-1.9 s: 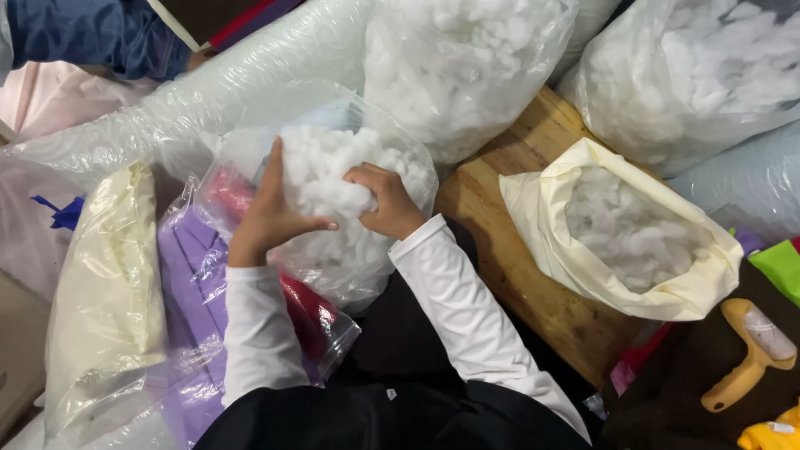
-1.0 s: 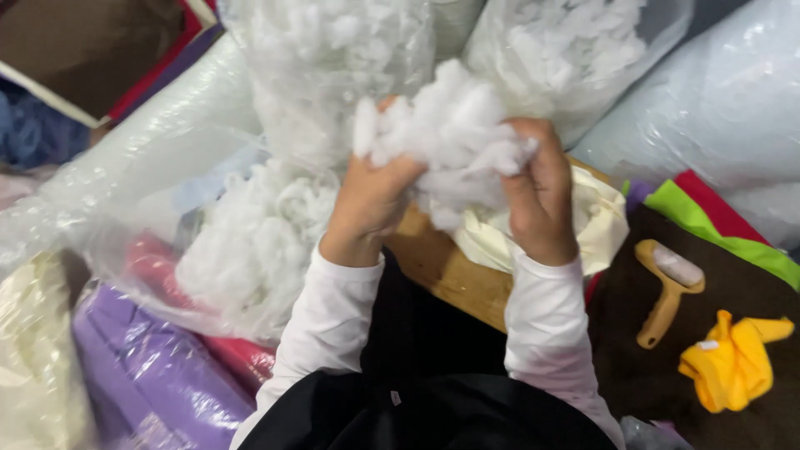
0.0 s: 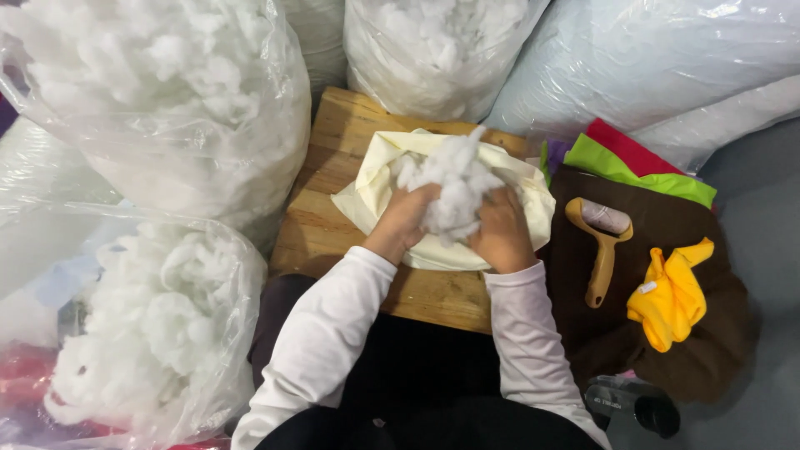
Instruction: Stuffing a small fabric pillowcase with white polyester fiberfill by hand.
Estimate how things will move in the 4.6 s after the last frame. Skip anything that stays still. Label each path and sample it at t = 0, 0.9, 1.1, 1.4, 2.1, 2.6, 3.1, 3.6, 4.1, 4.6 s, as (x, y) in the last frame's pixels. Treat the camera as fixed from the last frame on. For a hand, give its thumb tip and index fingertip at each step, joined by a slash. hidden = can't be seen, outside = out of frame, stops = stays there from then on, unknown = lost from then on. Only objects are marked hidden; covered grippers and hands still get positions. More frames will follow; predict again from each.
handful of white fiberfill: (452, 185) (443, 172) (439, 178) (360, 164) (367, 164) (372, 165) (423, 170) (353, 136) (416, 153) (390, 149)
left hand: (456, 179)/(440, 174) (452, 174)/(438, 143) (437, 169)/(416, 152) (388, 157)/(374, 141) (375, 158)/(372, 141) (372, 157)/(376, 141) (407, 164)/(414, 147) (355, 141)/(365, 125) (420, 155)/(400, 132) (409, 147)/(402, 139)
right hand: (463, 222)/(466, 209) (454, 185)/(470, 137) (495, 194)/(489, 191) (491, 197)/(505, 169) (461, 194)/(460, 171) (493, 195)/(491, 184) (440, 204)/(445, 186) (445, 198)/(446, 176) (441, 207)/(471, 171) (488, 198)/(506, 183)

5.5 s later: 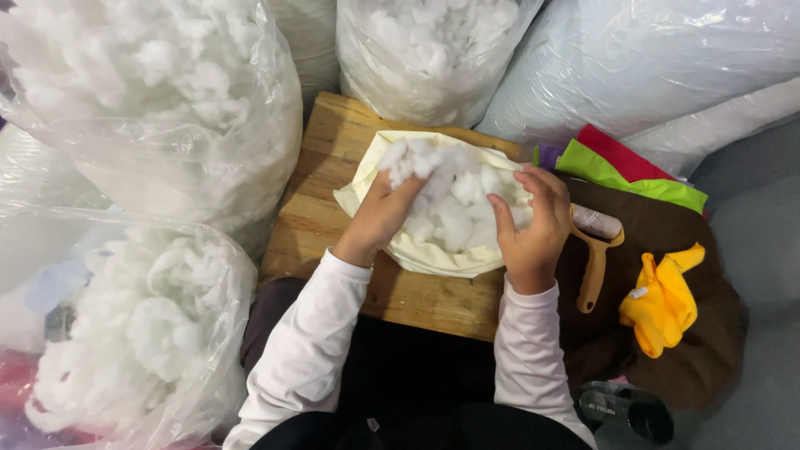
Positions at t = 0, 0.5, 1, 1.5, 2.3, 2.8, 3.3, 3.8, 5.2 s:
cream fabric pillowcase: (444, 204) (444, 204) (444, 204) (444, 204) (444, 204) (444, 204) (444, 204) (469, 191) (441, 218)
handful of white fiberfill: (418, 165) (403, 160) (422, 160) (454, 166) hidden hidden hidden hidden hidden
left hand: (439, 164)/(430, 143) (439, 158)/(439, 142) (426, 175)/(421, 144) (461, 176)/(462, 156) (438, 236)/(439, 182) (423, 194)/(429, 173) (400, 153)/(392, 125) (396, 147)/(383, 124) (388, 205)/(387, 202)
right hand: (489, 191)/(516, 172) (538, 187)/(528, 185) (496, 209)/(488, 193) (464, 180)/(473, 154) (496, 179)/(497, 152) (457, 205)/(465, 176) (571, 195)/(571, 181) (578, 197)/(576, 175) (480, 236)/(483, 221)

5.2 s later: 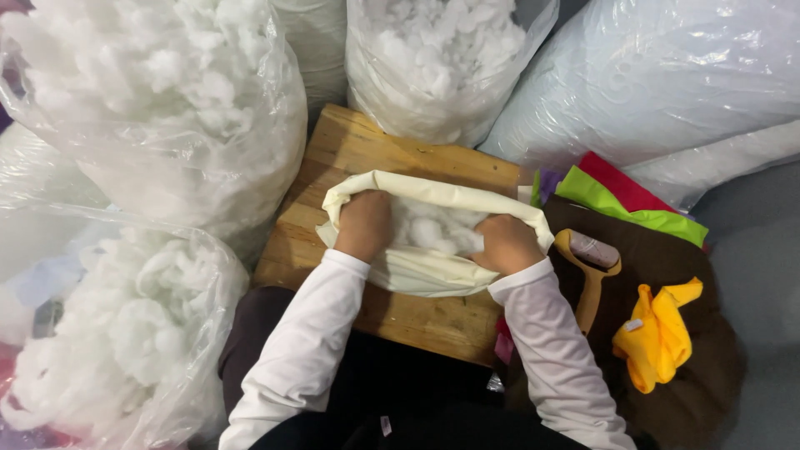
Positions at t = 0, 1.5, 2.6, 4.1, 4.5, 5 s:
cream fabric pillowcase: (434, 234) (461, 216) (441, 227) stops
handful of white fiberfill: hidden hidden hidden (111, 304) (181, 293) (438, 180)
left hand: (382, 218)/(381, 215) (342, 147)/(351, 140) (418, 221)/(422, 191) (129, 372)/(105, 335) (197, 420)/outside (457, 199)/(445, 139)
right hand: (472, 254)/(476, 239) (604, 221)/(596, 207) (448, 240)/(447, 207) (114, 297)/(83, 290) (189, 299)/(205, 256) (430, 207)/(441, 145)

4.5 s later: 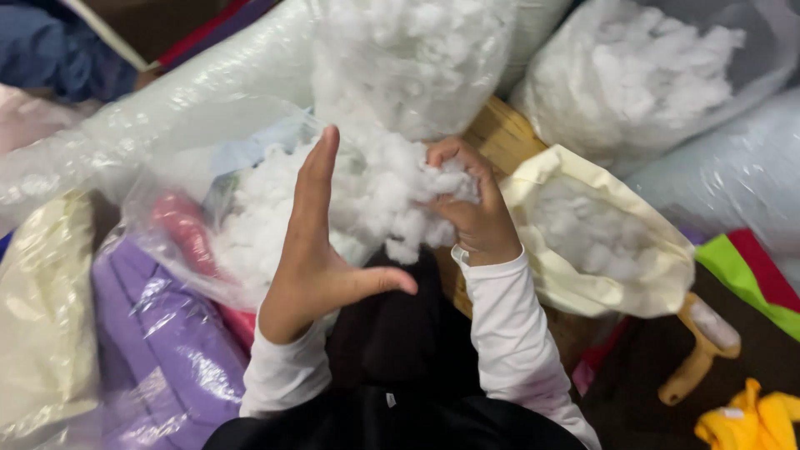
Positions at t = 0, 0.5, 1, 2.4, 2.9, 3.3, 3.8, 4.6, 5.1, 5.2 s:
handful of white fiberfill: (406, 194) (644, 184) (494, 152) (572, 167) (557, 168) (599, 190) (557, 152) (626, 198) (627, 225) (617, 238)
left hand: (413, 290)/(329, 134) (655, 207)/(663, 151) (500, 143)/(485, 94) (586, 155)/(564, 121) (570, 161)/(562, 134) (606, 191)/(602, 165) (578, 157)/(572, 140) (613, 203)/(605, 189) (621, 227)/(657, 211) (611, 245)/(639, 227)
right hand: (410, 201)/(436, 172) (625, 205)/(668, 153) (606, 222)/(629, 208) (665, 223)/(675, 218) (585, 218)/(592, 204) (594, 214)/(627, 194) (583, 227)/(590, 208) (660, 227)/(670, 224) (662, 253)/(675, 238) (648, 242)/(641, 235)

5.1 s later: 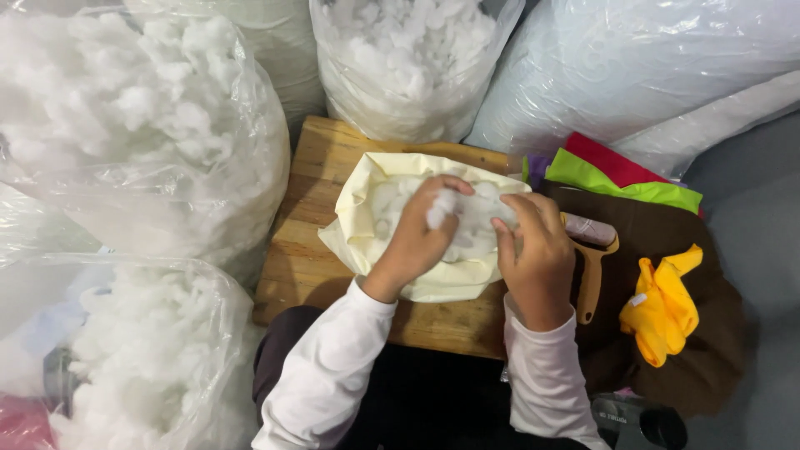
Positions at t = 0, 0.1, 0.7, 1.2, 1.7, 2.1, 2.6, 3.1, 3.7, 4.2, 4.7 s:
cream fabric pillowcase: (428, 228) (428, 228) (428, 228) (428, 228) (428, 228) (428, 228) (433, 231) (439, 222) (457, 219) (460, 214) (462, 221)
handful of white fiberfill: (458, 209) (462, 219) (439, 208) (401, 187) hidden hidden hidden hidden hidden hidden hidden
left hand: (451, 215)/(471, 187) (461, 228)/(476, 198) (441, 176)/(467, 150) (414, 166)/(415, 149) (412, 227)/(431, 165) (410, 212)/(415, 203) (388, 225)/(386, 222) (352, 186)/(321, 176) (350, 203)/(355, 173) (379, 184)/(381, 160) (347, 186)/(365, 173)
right hand: (500, 218)/(503, 199) (487, 211)/(479, 206) (447, 219)/(445, 200) (452, 225)/(449, 209) (538, 203)/(538, 199) (559, 220)/(572, 206) (455, 223)/(463, 213) (556, 211)/(546, 203) (578, 213)/(575, 187) (585, 212)/(577, 194) (599, 196)/(591, 190)

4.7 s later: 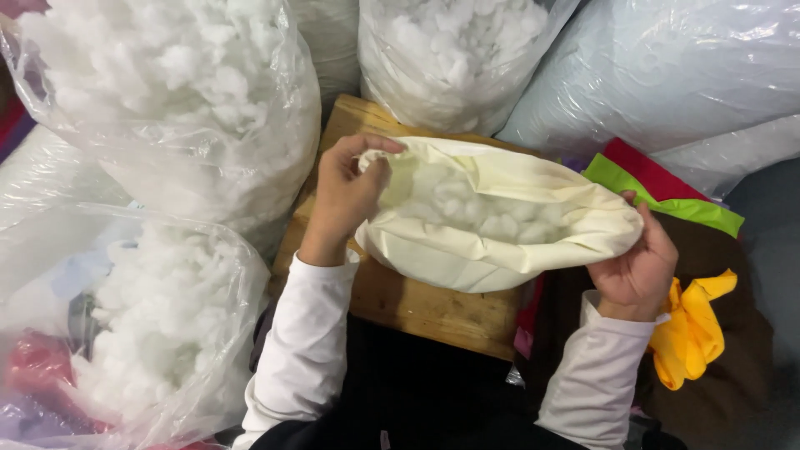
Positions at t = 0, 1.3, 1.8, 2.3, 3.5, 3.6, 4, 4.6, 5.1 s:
cream fabric pillowcase: (494, 215) (476, 207) stops
handful of white fiberfill: hidden hidden hidden hidden (170, 285) (154, 280) (172, 238) (397, 160) (430, 157)
left hand: (380, 166)/(400, 155) (443, 211)/(446, 212) (430, 223)/(438, 214) (447, 215)/(461, 206) (213, 342)/(159, 304) (189, 349)/(67, 302) (237, 285)/(109, 191) (393, 131)/(385, 130) (434, 140)/(440, 136)
right hand: (641, 204)/(633, 197) (472, 234)/(470, 235) (479, 218)/(476, 188) (468, 252)/(465, 222) (176, 281)/(153, 288) (173, 282)/(139, 275) (210, 266)/(221, 230) (524, 173)/(524, 150) (500, 180)/(494, 160)

